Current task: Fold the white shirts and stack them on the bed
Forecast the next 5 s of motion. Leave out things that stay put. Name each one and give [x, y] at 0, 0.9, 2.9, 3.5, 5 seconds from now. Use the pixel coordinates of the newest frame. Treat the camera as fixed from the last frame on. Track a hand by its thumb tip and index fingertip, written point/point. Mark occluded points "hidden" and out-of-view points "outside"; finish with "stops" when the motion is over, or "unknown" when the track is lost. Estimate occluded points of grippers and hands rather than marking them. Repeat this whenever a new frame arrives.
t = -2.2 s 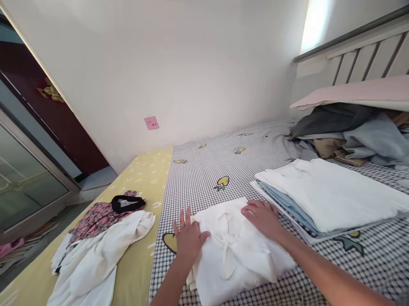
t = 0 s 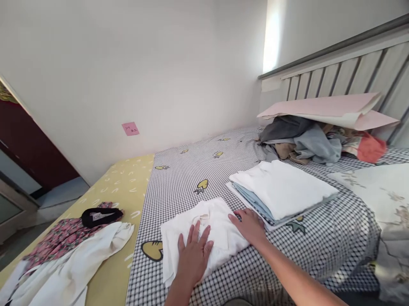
white shirt with bow tie: [203, 236] [204, 238] [206, 230] [284, 178] [285, 184]
left hand: [208, 242]/[209, 227] [214, 242]/[211, 229] [179, 217]/[178, 218] [251, 171]/[251, 173] [192, 230]/[189, 224]
right hand: [231, 216]/[234, 215] [232, 220]/[236, 225] [228, 206]/[226, 204] [298, 160]/[298, 159] [261, 177]/[253, 177]

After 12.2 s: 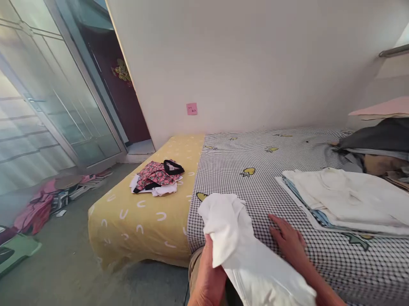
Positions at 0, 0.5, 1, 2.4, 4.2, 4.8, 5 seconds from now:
white pleated short-sleeve blouse: [238, 242] [235, 243] [241, 243] [227, 260] [253, 259] [247, 257] [245, 264]
left hand: [213, 235]/[227, 232] [204, 240]/[225, 241] [238, 268]/[236, 248] [178, 282]/[192, 276] [173, 234]/[175, 218] [211, 215]/[212, 210] [201, 218]/[209, 216]
right hand: [270, 224]/[266, 216] [257, 263]/[249, 248] [264, 259]/[258, 248] [307, 262]/[313, 262] [330, 270]/[333, 253] [263, 217]/[258, 212] [273, 223]/[267, 220]

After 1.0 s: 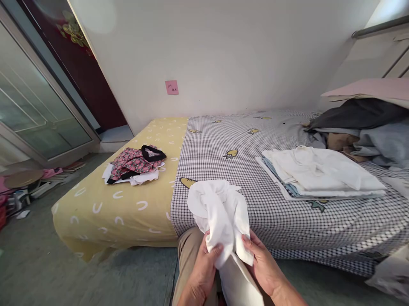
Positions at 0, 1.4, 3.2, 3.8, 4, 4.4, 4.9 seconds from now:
white pleated short-sleeve blouse: [222, 223] [210, 239] [233, 233] [228, 232] [226, 238] stops
left hand: [220, 245]/[218, 227] [162, 266]/[177, 257] [155, 223]/[157, 206] [195, 199]/[195, 194] [184, 203]/[192, 200] [184, 214]/[190, 201] [193, 207]/[199, 206]
right hand: [242, 233]/[237, 224] [277, 229]/[282, 228] [295, 233]/[298, 219] [243, 196]/[239, 192] [251, 200]/[246, 198] [261, 204]/[250, 195] [243, 205]/[233, 192]

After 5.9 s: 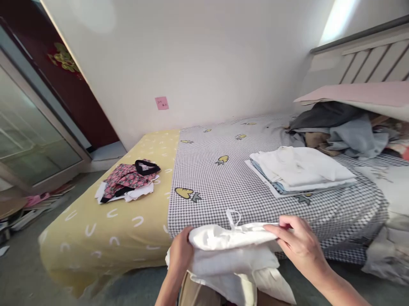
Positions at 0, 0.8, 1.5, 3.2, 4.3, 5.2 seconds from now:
white pleated short-sleeve blouse: [233, 253] [219, 236] [209, 200] stops
left hand: [187, 242]/[196, 231] [149, 216]/[148, 208] [170, 203]/[171, 201] unknown
right hand: [280, 225]/[266, 225] [276, 200]/[275, 203] [246, 191]/[242, 192] [288, 248]/[284, 239] [204, 190]/[201, 185] [203, 186]/[203, 180]

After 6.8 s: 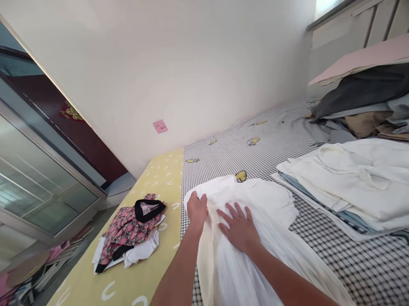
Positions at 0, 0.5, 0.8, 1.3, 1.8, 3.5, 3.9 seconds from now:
white pleated short-sleeve blouse: [251, 245] [257, 258] [257, 258] [275, 273] [275, 273] [263, 253] [263, 253]
left hand: [203, 195]/[202, 198] [198, 250]/[197, 242] outside outside outside [209, 232]/[207, 218] [218, 232]/[218, 218]
right hand: [221, 223]/[219, 210] [225, 227]/[220, 216] [237, 221]/[234, 208] outside outside unknown

